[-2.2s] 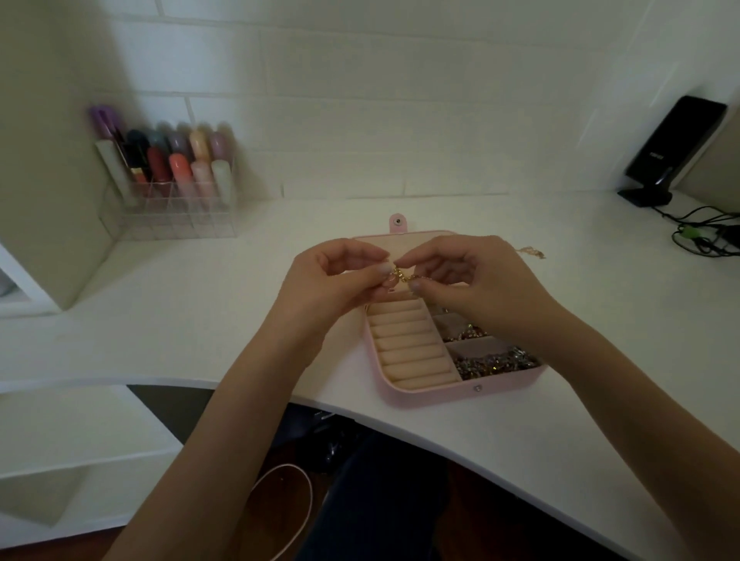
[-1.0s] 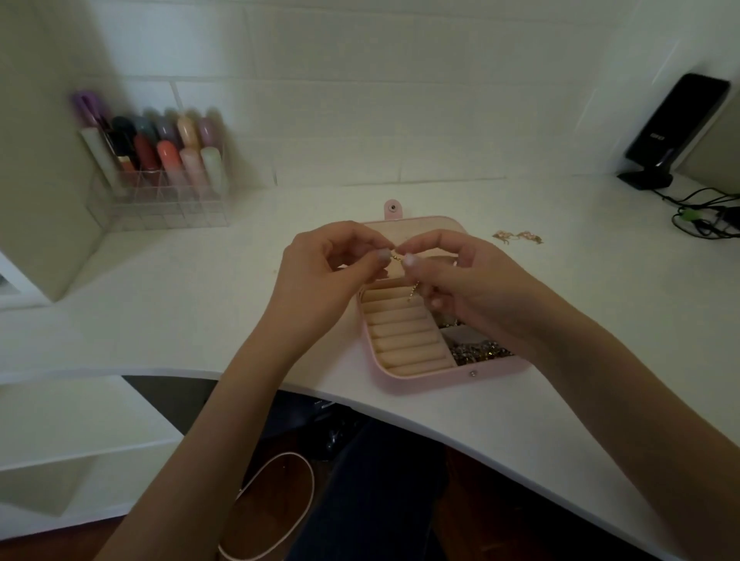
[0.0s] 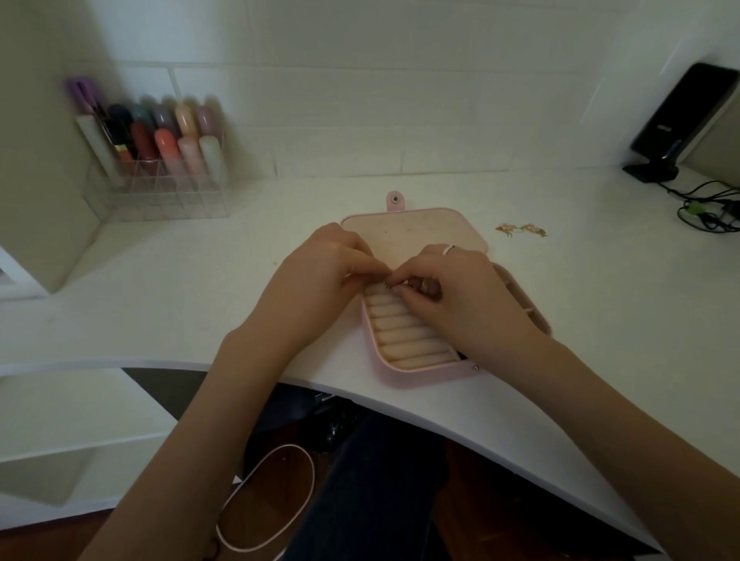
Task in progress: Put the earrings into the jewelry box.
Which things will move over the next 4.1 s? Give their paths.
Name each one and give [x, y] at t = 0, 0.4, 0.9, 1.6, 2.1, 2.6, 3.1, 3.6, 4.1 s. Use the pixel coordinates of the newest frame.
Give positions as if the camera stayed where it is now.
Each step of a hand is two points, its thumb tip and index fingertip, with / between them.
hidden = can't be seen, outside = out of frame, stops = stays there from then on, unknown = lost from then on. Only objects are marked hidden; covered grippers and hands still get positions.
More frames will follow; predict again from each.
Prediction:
gold leaf dangle earring: [392, 286] [390, 286] [389, 287] [409, 287] [404, 278] [407, 284] [413, 276] [417, 281] [418, 289]
left hand: [377, 270]/[392, 270] [339, 270]/[383, 269] [336, 271]/[383, 277] [374, 260]/[379, 265] [388, 261]/[389, 257] [386, 261]/[389, 262] [395, 259]/[396, 260] [405, 268]/[407, 269] [398, 278]/[410, 276]
right hand: [396, 282]/[382, 281] [393, 282]/[381, 278] [391, 285]/[381, 279] [398, 269]/[395, 256] [403, 293]/[395, 272] [402, 300]/[395, 279] [405, 292]/[409, 267] [407, 295]/[413, 271] [404, 303]/[411, 289]

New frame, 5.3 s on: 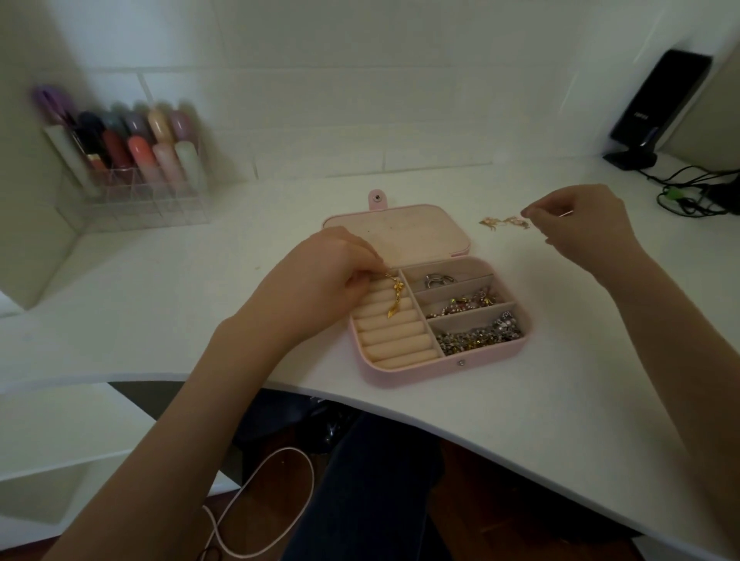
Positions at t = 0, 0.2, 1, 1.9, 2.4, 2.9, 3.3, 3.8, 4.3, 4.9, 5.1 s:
pearl flower earring: [516, 221] [516, 221] [515, 222] [444, 237] [425, 245] [414, 274] [397, 297] [380, 320] [375, 322] [369, 331] [364, 338]
left hand: [364, 275]/[385, 270] [367, 268]/[385, 267] [368, 265]/[387, 251] [441, 238]/[442, 219] [395, 239]/[401, 227] [390, 262]/[396, 255] [376, 283]/[382, 271] [361, 299]/[373, 297] [360, 310]/[376, 309] [344, 311]/[369, 313] [330, 309]/[363, 313]
right hand: [533, 208]/[523, 211] [542, 215]/[529, 217] [516, 223]/[510, 221] [444, 239]/[430, 219] [433, 257]/[427, 219] [417, 281]/[411, 252] [402, 305]/[398, 288] [389, 319]/[375, 312] [388, 321]/[372, 316] [380, 338]/[360, 318] [379, 342]/[365, 325]

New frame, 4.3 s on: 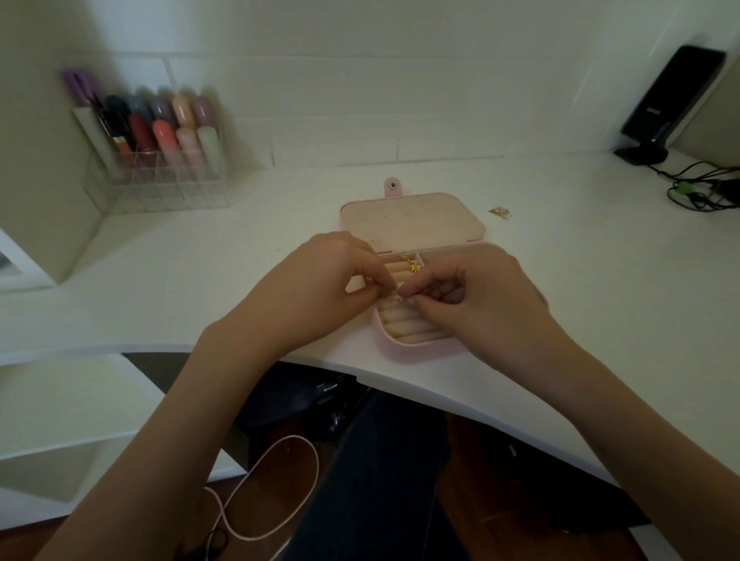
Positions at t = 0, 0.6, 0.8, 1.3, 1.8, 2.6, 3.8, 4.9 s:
pearl flower earring: [398, 297] [393, 305] [386, 314] [386, 315] [390, 319] stops
pearl flower earring: [499, 212] [499, 212] [499, 212] [499, 212] [499, 212] [488, 223] [454, 217] [446, 226]
left hand: [381, 288]/[396, 288] [366, 288]/[389, 293] [353, 287]/[382, 293] [352, 280]/[384, 287] [358, 301]/[395, 302] [378, 274]/[408, 276] [459, 229]/[463, 204] [442, 185]/[438, 196]
right hand: [408, 299]/[393, 294] [401, 315]/[383, 294] [399, 319]/[387, 301] [461, 228]/[456, 221] [517, 199]/[503, 194] [493, 222]/[495, 207] [462, 204]/[470, 171] [443, 212]/[427, 213]

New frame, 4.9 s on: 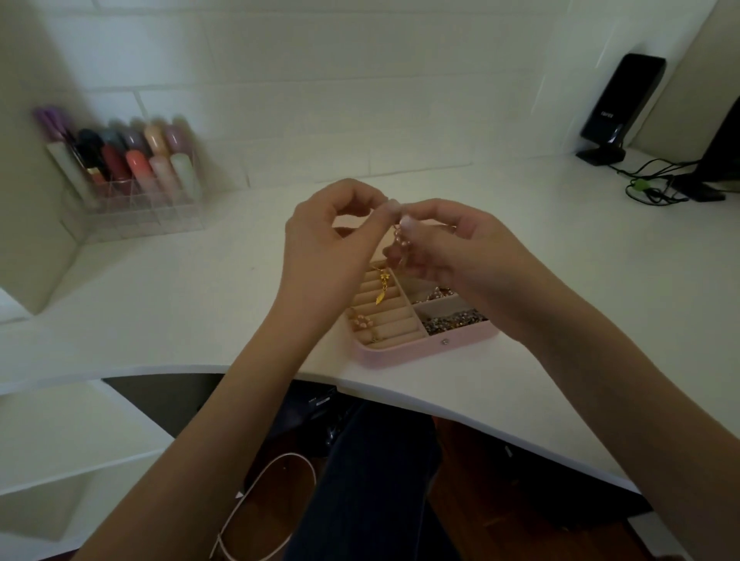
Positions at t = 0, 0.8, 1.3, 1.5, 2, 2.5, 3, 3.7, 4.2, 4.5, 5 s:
pearl flower earring: [399, 236] [369, 285] [365, 282] [374, 273] [376, 268] [377, 263] [383, 262] [383, 293] [385, 300] [389, 315] [385, 309]
left hand: [396, 197]/[393, 208] [358, 286]/[364, 285] [352, 287]/[356, 286] [352, 273]/[366, 257] [367, 290]/[364, 252] [377, 301]/[364, 251] [365, 264]/[364, 267] [366, 284]/[362, 290] [375, 298]/[371, 288] [378, 298]/[379, 270] [375, 295]/[375, 271]
right hand: [400, 222]/[386, 224] [376, 292]/[369, 291] [366, 284]/[365, 288] [366, 272]/[364, 276] [370, 261]/[371, 254] [372, 252]/[373, 252] [379, 254]/[381, 252] [384, 300]/[381, 296] [385, 304]/[373, 303] [395, 323]/[380, 319] [465, 251]/[462, 259]

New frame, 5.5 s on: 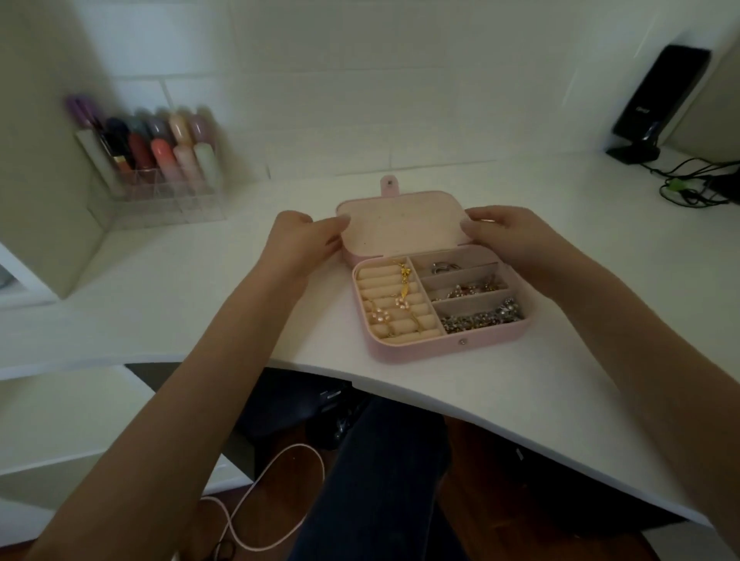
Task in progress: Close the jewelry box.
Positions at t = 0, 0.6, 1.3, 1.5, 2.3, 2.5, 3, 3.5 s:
pink jewelry box: [429, 285] [442, 243] [432, 241] [433, 240] [433, 241] [431, 240] [426, 237] [420, 226]
left hand: [355, 217]/[335, 231] [354, 232]/[377, 194] [411, 271]/[385, 202] [418, 275]/[404, 214] [413, 279]/[400, 212] [408, 275]/[395, 209] [412, 274]/[387, 209] [406, 249]/[376, 194]
right hand: [463, 226]/[460, 215] [531, 236]/[475, 213] [433, 287]/[446, 209] [428, 286]/[444, 215] [429, 281]/[439, 221] [421, 300]/[428, 213] [420, 291]/[429, 213] [430, 238]/[449, 180]

